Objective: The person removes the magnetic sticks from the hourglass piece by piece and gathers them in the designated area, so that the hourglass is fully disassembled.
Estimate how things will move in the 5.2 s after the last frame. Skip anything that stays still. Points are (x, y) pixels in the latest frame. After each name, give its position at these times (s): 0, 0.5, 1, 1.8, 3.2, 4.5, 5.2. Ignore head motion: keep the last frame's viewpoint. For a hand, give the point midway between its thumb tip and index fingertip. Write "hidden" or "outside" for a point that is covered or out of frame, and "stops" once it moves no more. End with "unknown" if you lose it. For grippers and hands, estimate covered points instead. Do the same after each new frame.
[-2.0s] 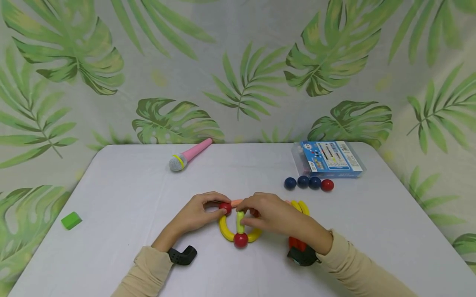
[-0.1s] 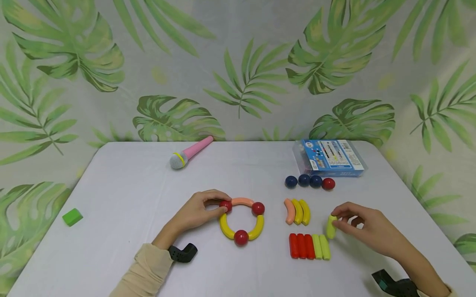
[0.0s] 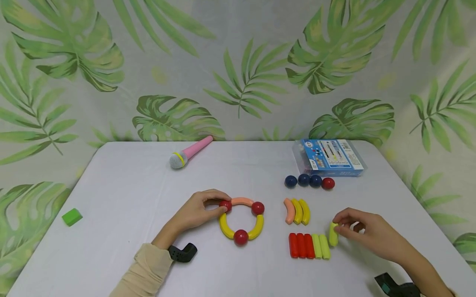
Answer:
light green straight magnetic stick: (333, 235) (333, 247) stops
red magnetic ball: (257, 208) (257, 208) (257, 208) (257, 208) (284, 201) (341, 183) (340, 183)
right hand: (335, 225) (331, 238) (330, 230) (268, 206) (289, 203) (342, 183) (331, 180)

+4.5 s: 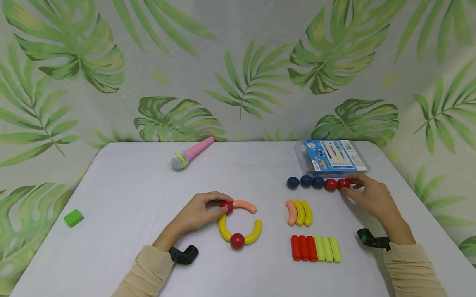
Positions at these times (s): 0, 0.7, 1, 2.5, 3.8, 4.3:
pink curved magnetic stick: (245, 205) (245, 205) (245, 205) (247, 207) (255, 208) (256, 209)
right hand: (345, 184) (333, 181) (296, 188) (250, 208) (256, 209) (256, 209)

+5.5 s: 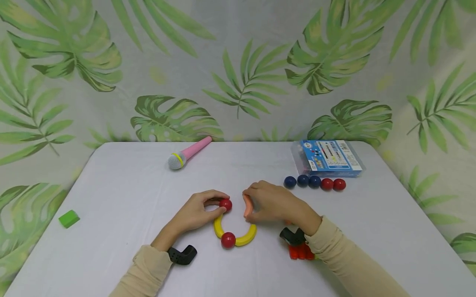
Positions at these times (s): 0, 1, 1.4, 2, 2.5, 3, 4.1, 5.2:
pink curved magnetic stick: (248, 205) (313, 204) (315, 212) stops
yellow curved magnetic stick: (248, 238) (248, 238) (248, 238) (248, 238) (248, 238) (248, 238) (252, 241) (310, 204)
right hand: (248, 206) (310, 204) (312, 211) (309, 210) (280, 211) (254, 234) (249, 246) (306, 205)

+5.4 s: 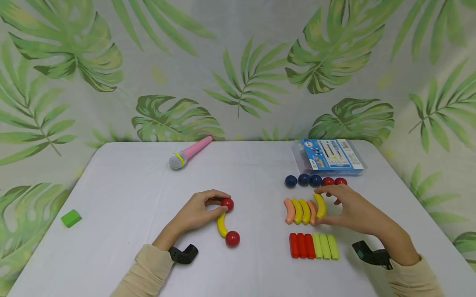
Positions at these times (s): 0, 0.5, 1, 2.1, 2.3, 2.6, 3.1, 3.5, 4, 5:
red magnetic ball: (228, 204) (228, 204) (228, 204) (239, 224) (248, 218) (258, 208) (265, 204) (291, 193) (340, 174) (349, 178)
yellow curved magnetic stick: (221, 224) (221, 224) (222, 225) (220, 229) (232, 218) (241, 212) (247, 207) stops
red magnetic ball: (233, 238) (232, 238) (233, 240) (209, 244) (217, 235) (231, 227) (230, 217) (229, 214) (229, 210) (229, 209)
left hand: (232, 203) (232, 204) (233, 204) (237, 216) (237, 216) (239, 221) (238, 217) (237, 213) (236, 209) (236, 208)
right hand: (316, 206) (316, 211) (312, 208) (242, 224) (250, 218) (260, 209) (267, 205) (295, 194) (343, 173) (355, 177)

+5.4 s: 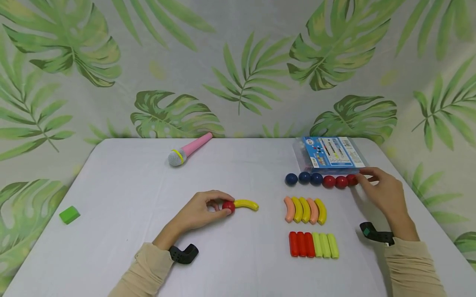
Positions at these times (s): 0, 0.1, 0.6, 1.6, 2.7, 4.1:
yellow curved magnetic stick: (247, 203) (247, 203) (250, 209) (253, 228) (259, 228) (332, 211)
red magnetic ball: (228, 206) (228, 206) (230, 207) (238, 213) stops
right hand: (359, 172) (356, 171) (298, 190) (251, 229) (257, 228) (327, 211)

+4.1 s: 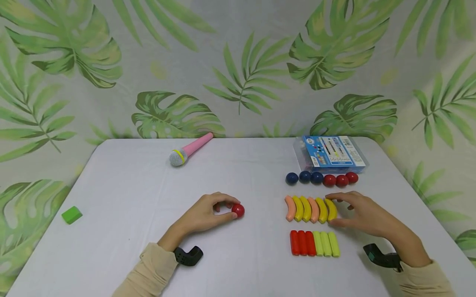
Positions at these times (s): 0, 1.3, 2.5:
right hand: (328, 210) (265, 212) unknown

